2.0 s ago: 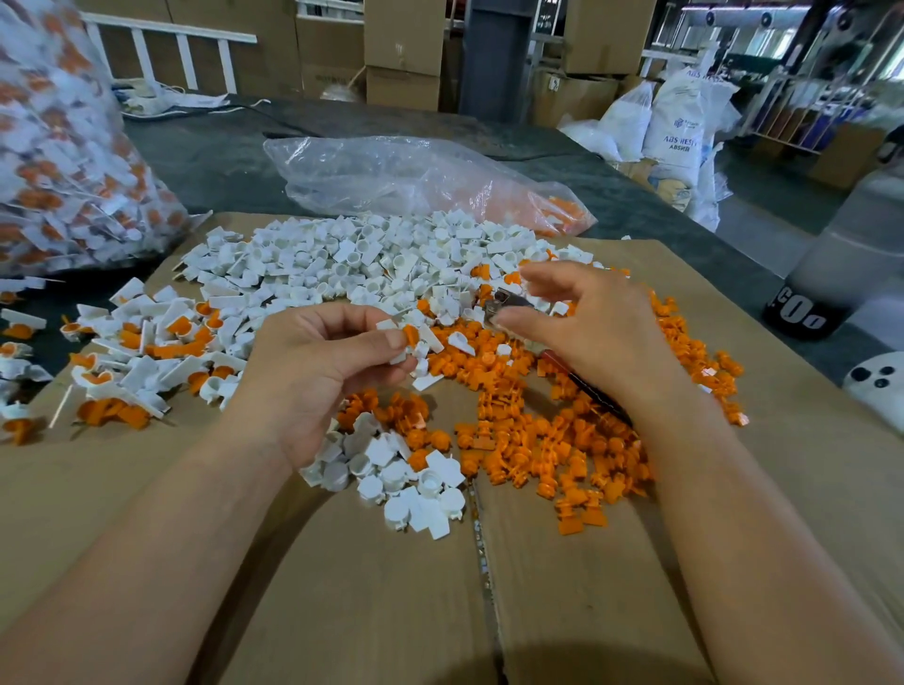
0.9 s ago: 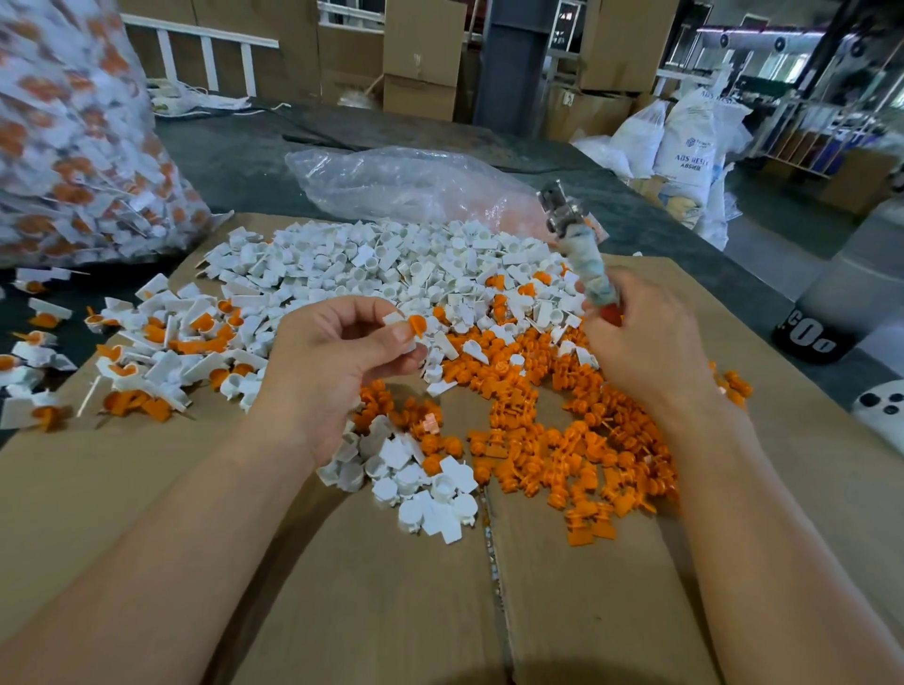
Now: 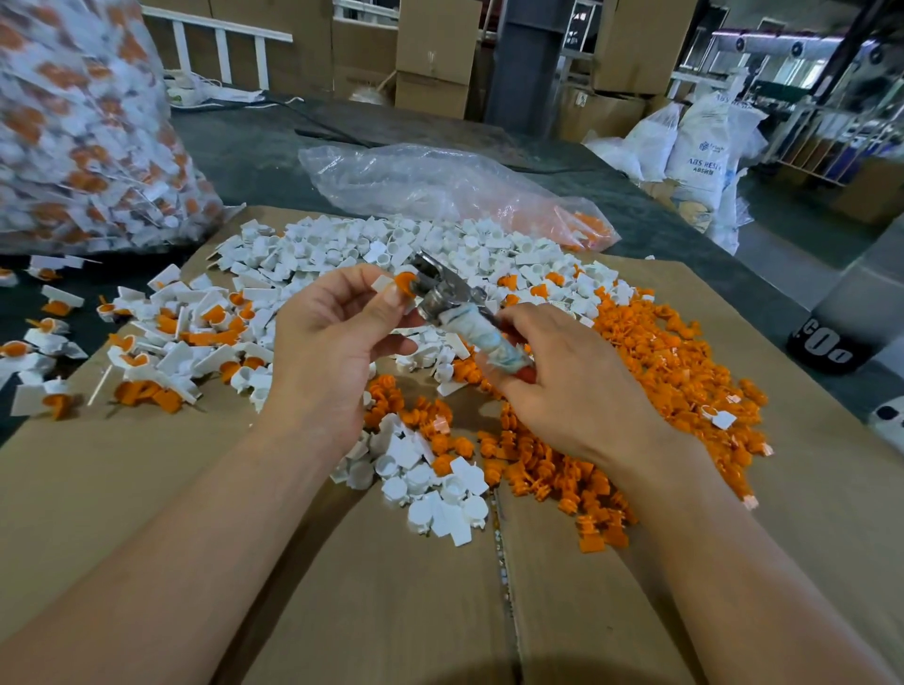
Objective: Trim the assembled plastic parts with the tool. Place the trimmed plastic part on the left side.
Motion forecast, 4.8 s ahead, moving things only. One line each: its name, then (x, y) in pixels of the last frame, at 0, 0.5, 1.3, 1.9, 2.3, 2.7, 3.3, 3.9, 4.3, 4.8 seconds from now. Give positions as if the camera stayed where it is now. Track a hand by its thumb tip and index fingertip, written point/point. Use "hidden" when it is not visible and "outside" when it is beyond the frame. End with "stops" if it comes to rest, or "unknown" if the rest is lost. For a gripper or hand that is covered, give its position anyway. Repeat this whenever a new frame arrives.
red-and-black pliers with taped handle: (499, 346) (493, 350) (487, 350) (480, 353) (494, 345) (566, 318) (579, 345) (583, 360) stops
assembled white-and-orange plastic part: (395, 285) (394, 287) (393, 294) (387, 301) (391, 289) (218, 254) hidden hidden hidden hidden
left hand: (401, 288)/(402, 282) (399, 289)/(400, 285) (402, 295)/(403, 291) (397, 306)/(399, 303) (399, 303)/(394, 293) (249, 265)/(258, 256) (339, 299)/(337, 296) (378, 351)/(384, 336) (392, 358)/(404, 363) (378, 348)/(410, 339)
right hand: (471, 354)/(483, 313) (464, 359)/(477, 331) (455, 367)/(468, 356) (466, 372)/(470, 359) (463, 356)/(476, 326) (539, 336)/(565, 301) (541, 370)/(585, 316) (546, 313)/(564, 301) (479, 361)/(487, 367) (435, 417)/(407, 384)

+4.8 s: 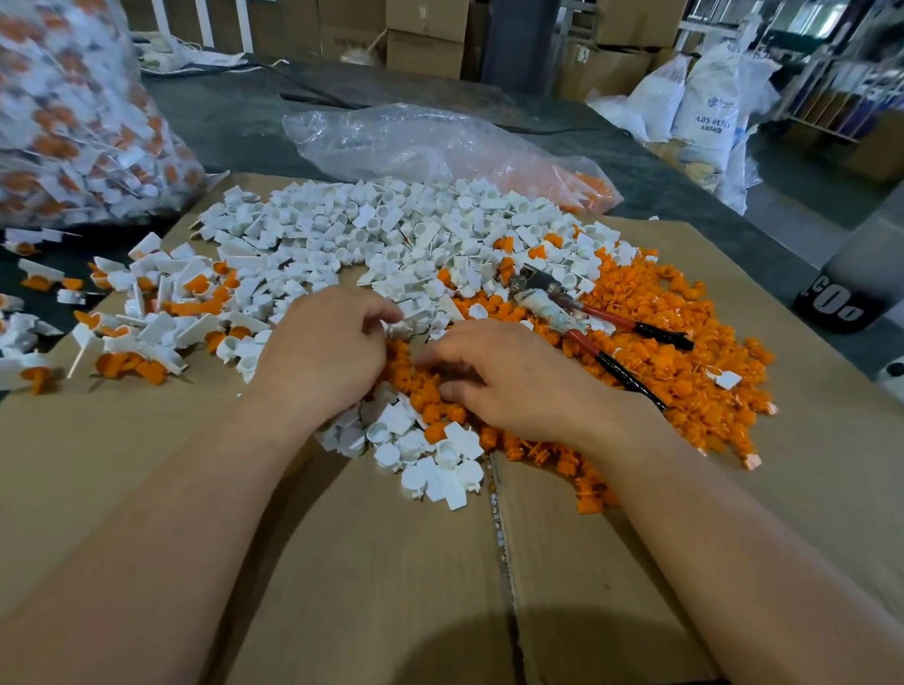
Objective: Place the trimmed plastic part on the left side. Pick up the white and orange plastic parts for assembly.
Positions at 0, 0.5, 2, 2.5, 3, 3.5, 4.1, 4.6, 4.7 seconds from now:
small white plastic part: hidden (364, 314) (430, 303) (438, 299) (441, 318) (428, 309) (424, 296) stops
small orange plastic part: hidden hidden (471, 297) (455, 305) (454, 323) (441, 315) (443, 307) stops
left hand: (369, 315)/(403, 306) (375, 314)/(386, 286) (432, 326)/(436, 281) (449, 340)/(460, 274) (455, 350)/(462, 296) (448, 331)/(451, 286) (438, 313)/(431, 286) (437, 316)/(440, 298) (439, 325)/(442, 301)
right hand: (431, 384)/(401, 351) (425, 387)/(408, 368) (456, 308)/(464, 291) (452, 297)/(452, 291) (447, 317)/(451, 319) (440, 307)/(428, 293) (434, 318)/(425, 271) (442, 317)/(438, 263) (441, 318)/(439, 261)

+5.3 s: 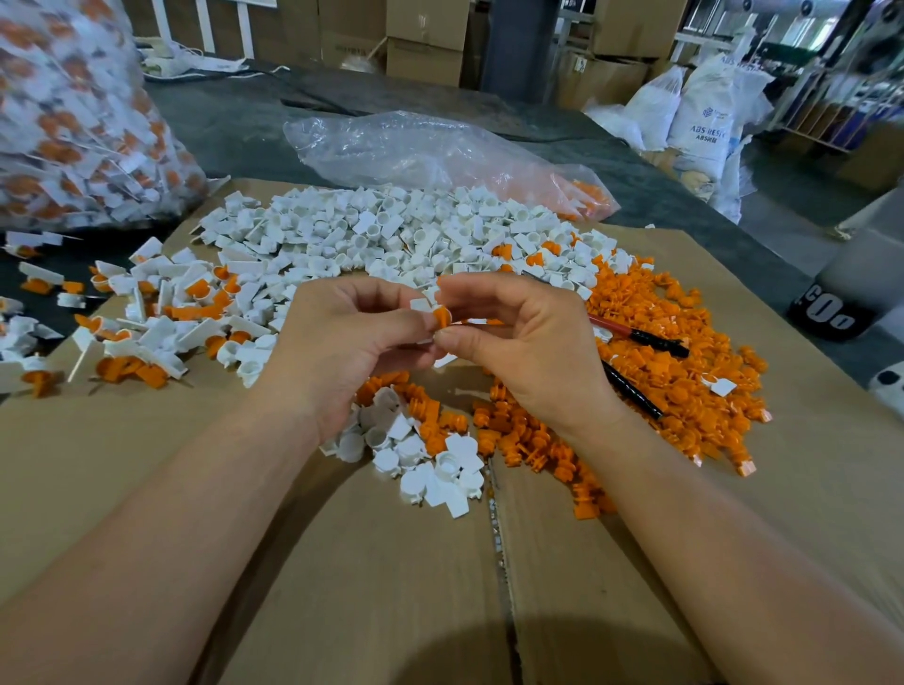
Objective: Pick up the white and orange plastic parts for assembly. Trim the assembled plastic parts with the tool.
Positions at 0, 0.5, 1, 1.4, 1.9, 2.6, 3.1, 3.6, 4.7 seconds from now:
red-and-black pliers with taped handle: (602, 333) (602, 333) (602, 333) (602, 333) (602, 333) (579, 327) (586, 320) (610, 243) (548, 307)
small white plastic part: (424, 308) (424, 304) (424, 307) (425, 313) (424, 314) (411, 299) (408, 296) (415, 294) (400, 290)
small orange plastic part: (442, 318) (444, 314) (444, 317) (446, 324) (443, 326) (430, 310) (429, 303) (434, 302) (420, 296)
left hand: (436, 324)/(433, 317) (444, 322)/(437, 313) (449, 327)/(434, 315) (435, 332)/(443, 328) (439, 333)/(439, 322) (433, 318)/(423, 306) (427, 314)/(420, 299) (428, 308)/(428, 298) (421, 310)/(412, 295)
right hand: (433, 339)/(434, 281) (426, 348)/(432, 293) (435, 337)/(432, 297) (435, 343)/(438, 275) (436, 341)/(435, 282) (554, 359)/(591, 312) (580, 343)/(596, 282) (599, 267)/(603, 237) (522, 325)/(550, 290)

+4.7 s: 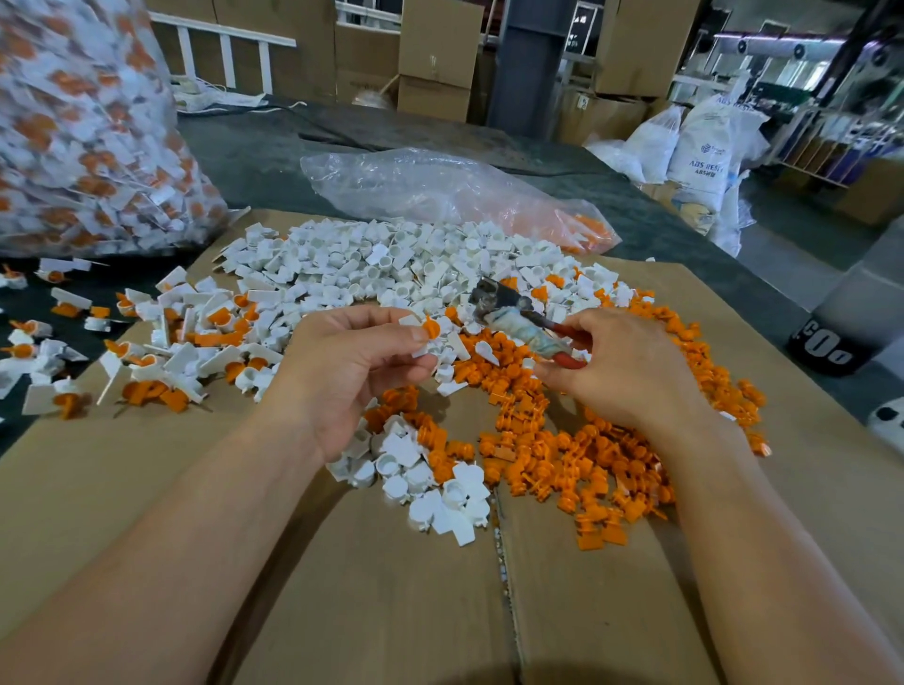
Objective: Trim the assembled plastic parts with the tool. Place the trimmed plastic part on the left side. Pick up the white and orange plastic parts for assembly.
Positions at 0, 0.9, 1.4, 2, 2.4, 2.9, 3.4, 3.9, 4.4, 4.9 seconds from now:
red-and-black pliers with taped handle: (551, 339) (621, 365) (621, 365) (621, 365) (621, 365) (621, 365) (552, 373) (575, 302) (515, 336) (506, 349)
small white plastic part: (412, 323) (438, 345) (443, 350) (441, 352) (442, 351) (440, 340) (440, 341) (414, 313) (393, 294) (389, 292)
small orange plastic part: (431, 329) (456, 354) (461, 359) (460, 363) (462, 362) (459, 350) (458, 352) (434, 318) (413, 294) (408, 290)
left hand: (432, 343)/(423, 328) (452, 366)/(442, 356) (457, 372)/(462, 369) (452, 376)/(458, 367) (459, 375)/(455, 361) (458, 361)/(450, 355) (454, 360)/(449, 351) (433, 330)/(429, 316) (417, 303)/(410, 292) (412, 298)/(408, 291)
right hand: (527, 356)/(553, 322) (467, 374)/(481, 298) (450, 369)/(444, 324) (455, 375)/(442, 336) (456, 372)/(443, 334) (509, 340)/(530, 286) (537, 411)/(554, 336) (563, 319)/(568, 297) (487, 351)/(504, 301) (482, 365)/(502, 343)

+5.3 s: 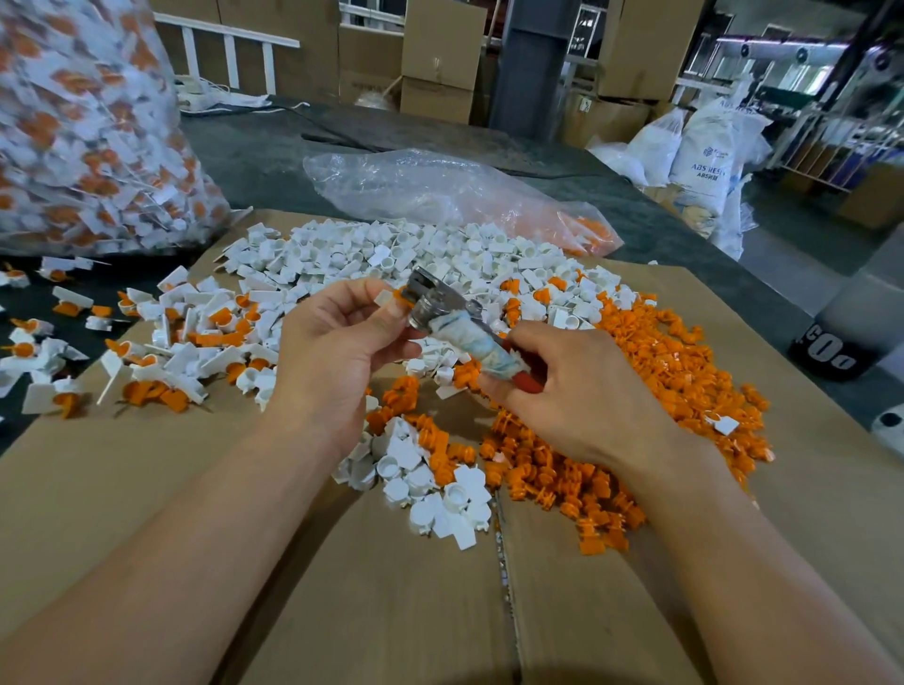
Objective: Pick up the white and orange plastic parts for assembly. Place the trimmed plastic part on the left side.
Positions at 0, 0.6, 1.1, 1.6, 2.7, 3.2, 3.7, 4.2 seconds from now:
red-and-black pliers with taped handle: (494, 353) (484, 355) (564, 337) (556, 355) (623, 376) stops
small white plastic part: (386, 299) (383, 303) (432, 349) (441, 346) (450, 351) (451, 353) (213, 257) hidden
small orange plastic part: (401, 299) (398, 302) (444, 349) (427, 329) (455, 337) (311, 291) (191, 253) hidden
left hand: (409, 305)/(404, 303) (404, 309)/(402, 306) (426, 340)/(446, 333) (423, 346)/(449, 333) (437, 336)/(444, 342) (448, 339)/(452, 355) (226, 269)/(242, 264) (298, 265)/(302, 279)
right hand: (467, 374)/(512, 381) (455, 377)/(502, 386) (529, 362)/(577, 353) (520, 384)/(570, 340) (452, 364)/(449, 326) (455, 358)/(450, 322) (466, 352)/(458, 330) (473, 353)/(469, 342)

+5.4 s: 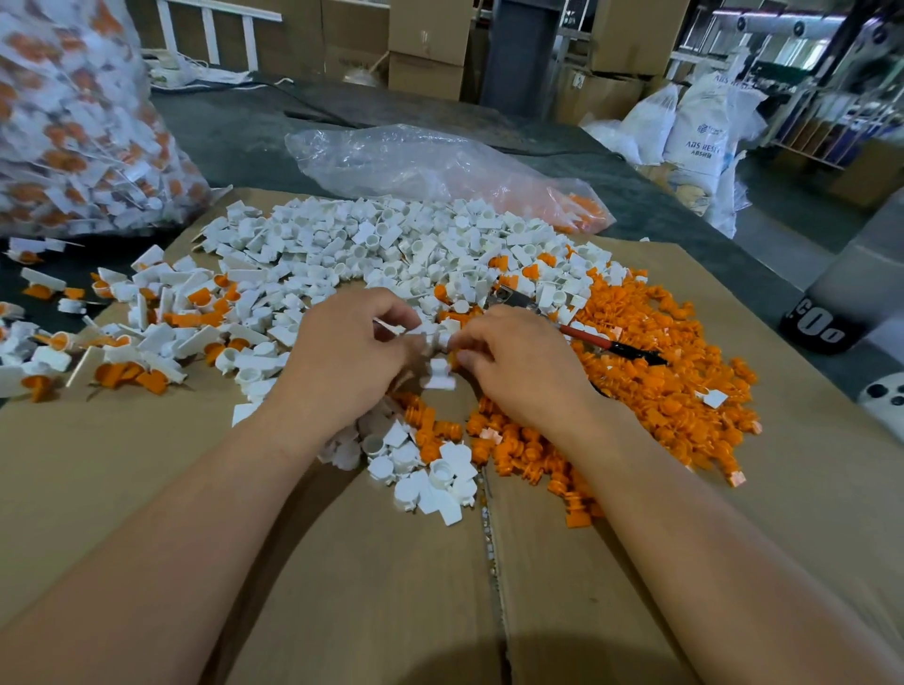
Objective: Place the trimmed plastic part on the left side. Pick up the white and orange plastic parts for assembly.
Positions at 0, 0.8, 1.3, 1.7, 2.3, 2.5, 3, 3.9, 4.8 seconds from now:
small white plastic part: (421, 336) (434, 311) (442, 322) (436, 333) (438, 307) (435, 308) (429, 311) stops
small orange plastic part: (455, 359) (449, 318) (458, 322) (450, 333) (452, 316) (450, 317) (445, 319) (444, 326) (445, 329)
left hand: (427, 326)/(423, 324) (435, 343)/(440, 311) (451, 344)/(447, 325) (451, 353)/(444, 336) (457, 336)/(441, 319) (438, 316)/(434, 319) (439, 332)/(440, 314) (442, 336)/(435, 328) (439, 339)/(437, 331)
right hand: (450, 341)/(441, 333) (449, 318)/(443, 293) (454, 321)/(446, 314) (456, 327)/(445, 319) (456, 309)/(444, 276) (447, 324)/(433, 290) (445, 329)/(446, 270) (434, 343)/(436, 282) (437, 348)/(435, 282)

